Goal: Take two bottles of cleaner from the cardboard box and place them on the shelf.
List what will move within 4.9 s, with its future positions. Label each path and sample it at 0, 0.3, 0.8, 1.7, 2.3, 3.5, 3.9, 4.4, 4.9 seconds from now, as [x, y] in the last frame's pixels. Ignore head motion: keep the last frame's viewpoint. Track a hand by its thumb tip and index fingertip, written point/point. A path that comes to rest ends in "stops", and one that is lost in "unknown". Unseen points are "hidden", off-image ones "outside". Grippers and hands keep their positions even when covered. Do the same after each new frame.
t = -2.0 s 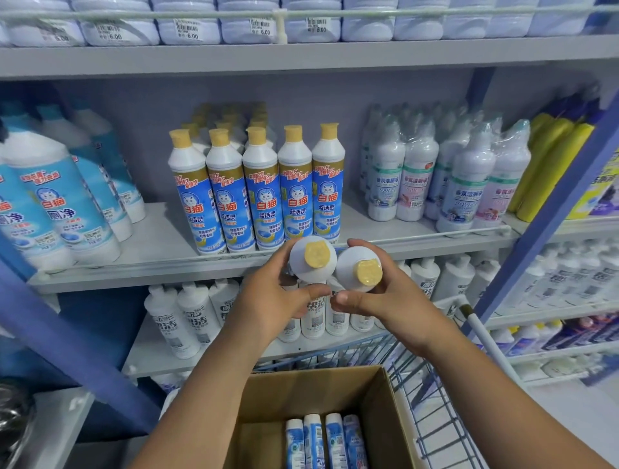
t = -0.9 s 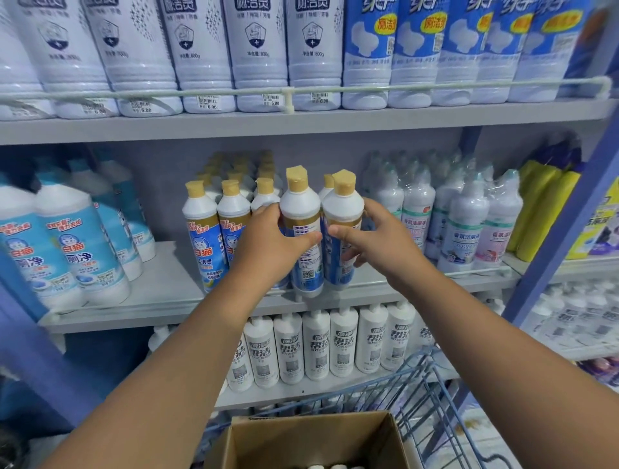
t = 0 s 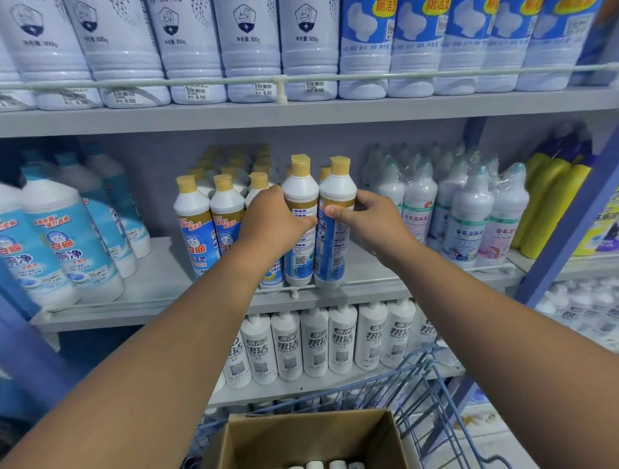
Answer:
blue-label cleaner bottle with yellow cap: [301, 225] [302, 223] [305, 226] [304, 236] stops
left hand: [318, 218]/[294, 206] [316, 212]/[291, 196] [314, 214]/[299, 182] [320, 213]/[293, 197] [298, 171]/[282, 164] [317, 181]/[290, 174] [300, 178]/[299, 173] [301, 181]/[291, 179] [306, 182]/[290, 176]
right hand: [325, 208]/[331, 197] [324, 204]/[328, 196] [328, 204]/[332, 195] [325, 216]/[332, 208] [324, 208]/[340, 205] [331, 178]/[323, 171] [327, 182]/[334, 175] [328, 176]/[323, 169] [332, 179]/[323, 166]

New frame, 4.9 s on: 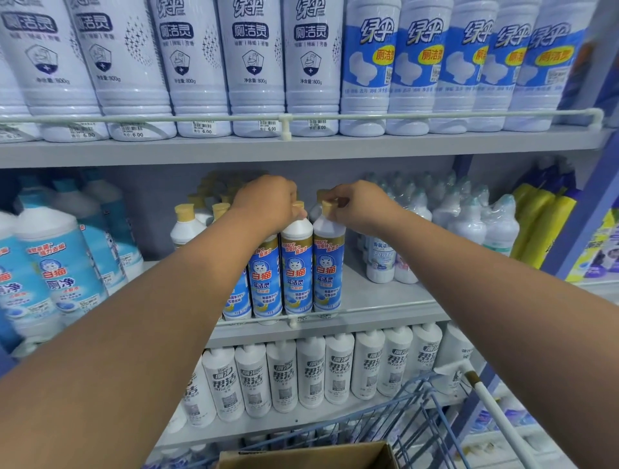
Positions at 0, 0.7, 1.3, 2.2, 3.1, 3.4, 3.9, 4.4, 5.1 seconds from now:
left hand: [306, 211]/[291, 206] [304, 212]/[290, 206] [305, 258]/[294, 222] outside outside outside outside outside [305, 448]/[292, 454]
right hand: [332, 209]/[323, 196] [335, 209]/[322, 195] [339, 266]/[358, 225] outside outside outside outside outside [339, 456]/[312, 463]

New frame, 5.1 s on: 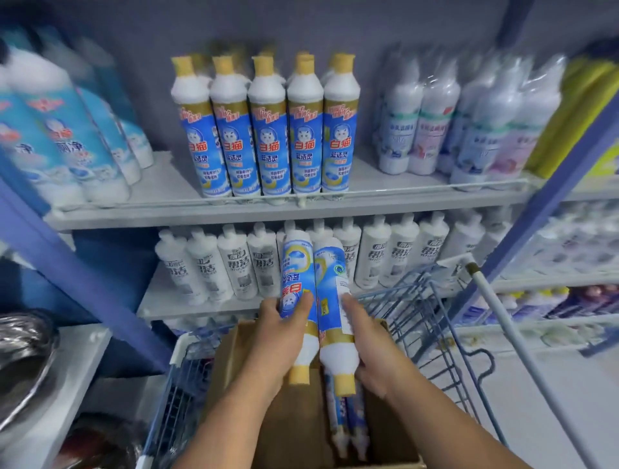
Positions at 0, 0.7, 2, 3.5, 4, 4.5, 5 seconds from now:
blue-label cleaner bottle with yellow cap: [299, 300] [313, 221] [304, 154] [312, 127] [313, 122] [310, 127] [304, 130]
blue-label cleaner bottle with yellow cap: [335, 311] [356, 221] [348, 165] [349, 118] [347, 118] [344, 123] [343, 123]
left hand: [309, 291]/[298, 299] [315, 206]/[310, 188] [291, 116]/[316, 148] [330, 110]/[317, 125] [331, 111]/[307, 140] [312, 62]/[308, 27] [309, 68]/[311, 55]
right hand: [339, 300]/[316, 306] [353, 211]/[337, 217] [367, 152]/[334, 157] [330, 123]/[337, 134] [329, 112]/[339, 133] [340, 94]/[351, 72] [342, 100]/[343, 82]

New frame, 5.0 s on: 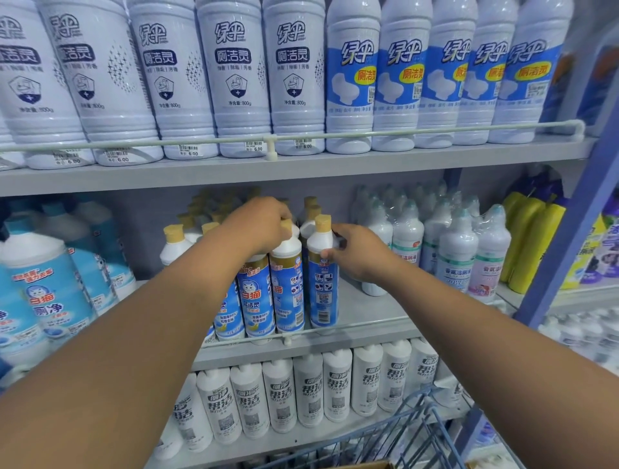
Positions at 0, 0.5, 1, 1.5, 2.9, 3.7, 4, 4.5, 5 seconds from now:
blue-label cleaner bottle with yellow cap: [287, 280] [290, 281] [290, 280] [289, 280] [287, 269] [287, 264] stops
blue-label cleaner bottle with yellow cap: [323, 276] [321, 275] [321, 274] [322, 274] [316, 266] [315, 262] stops
left hand: [289, 230]/[290, 216] [298, 240]/[296, 213] [294, 256]/[296, 217] [295, 255]/[298, 216] [294, 243]/[291, 210] [293, 240]/[285, 212] [293, 241]/[279, 216] [292, 237]/[276, 214] [296, 406]/[281, 378]
right hand: [321, 252]/[320, 234] [314, 252]/[319, 237] [313, 288]/[330, 263] [311, 290]/[326, 267] [316, 286]/[320, 268] [316, 280]/[319, 266] [316, 278]/[319, 264] [322, 286]/[336, 275] [328, 412]/[335, 367]

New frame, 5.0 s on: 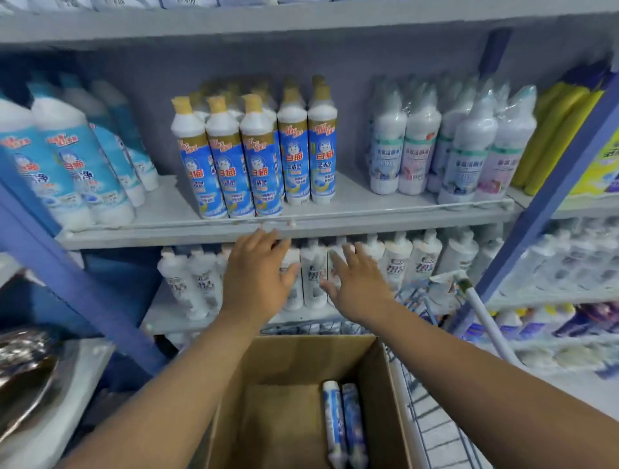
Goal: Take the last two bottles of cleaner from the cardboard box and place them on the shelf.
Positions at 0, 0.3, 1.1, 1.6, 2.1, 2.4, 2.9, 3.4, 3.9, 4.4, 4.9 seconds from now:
blue-label cleaner bottle with yellow cap: [334, 424] [334, 424] [334, 424] [334, 424] [315, 429] [306, 429] [286, 415] [282, 366] [284, 283] [288, 231] [293, 224]
blue-label cleaner bottle with yellow cap: [353, 425] [353, 425] [353, 425] [353, 425] [355, 428] [339, 435] [317, 422] [311, 366] [320, 283] [325, 233] [327, 224]
left hand: [293, 264]/[283, 245] [304, 337]/[290, 310] [317, 415]/[304, 395] [346, 436]/[336, 439] [324, 446]/[316, 445] [315, 436]/[304, 440] [294, 412]/[285, 423] [284, 363]/[280, 377] [279, 274]/[282, 290] [288, 210]/[288, 238] [291, 197]/[284, 205]
right hand: [323, 277]/[334, 246] [330, 353]/[342, 321] [336, 417]/[352, 405] [349, 422]/[358, 427] [335, 439]/[358, 426] [320, 434]/[337, 431] [300, 415]/[310, 415] [295, 358]/[302, 357] [304, 272]/[307, 270] [309, 217]/[319, 214] [315, 204]/[313, 208]

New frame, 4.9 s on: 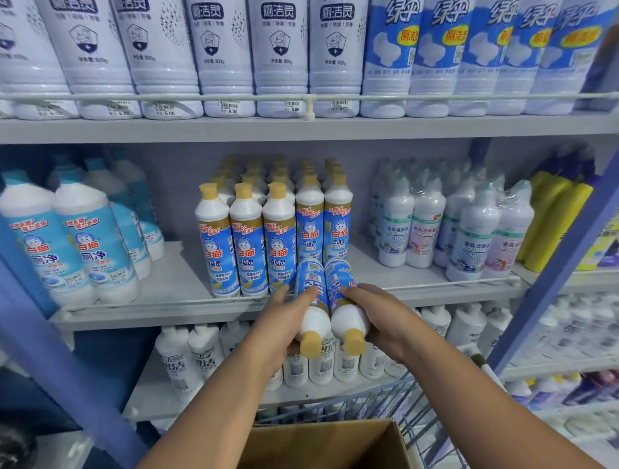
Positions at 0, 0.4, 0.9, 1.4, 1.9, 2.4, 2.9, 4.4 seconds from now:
blue-label cleaner bottle with yellow cap: [312, 305] [318, 295] [318, 288] [318, 247] [315, 240] stops
blue-label cleaner bottle with yellow cap: [345, 303] [350, 292] [355, 280] [349, 245] [345, 238] [343, 238] stops
left hand: [317, 283]/[306, 287] [318, 269]/[324, 271] [331, 311]/[317, 270] [330, 208]/[325, 213] [321, 183]/[316, 184] [321, 188]/[326, 178] stops
right hand: [339, 289]/[335, 290] [344, 272]/[337, 267] [344, 300]/[353, 261] [344, 215]/[347, 219] [337, 194]/[351, 196] [335, 195]/[352, 204] [328, 188]/[350, 187] [341, 193]/[344, 180]

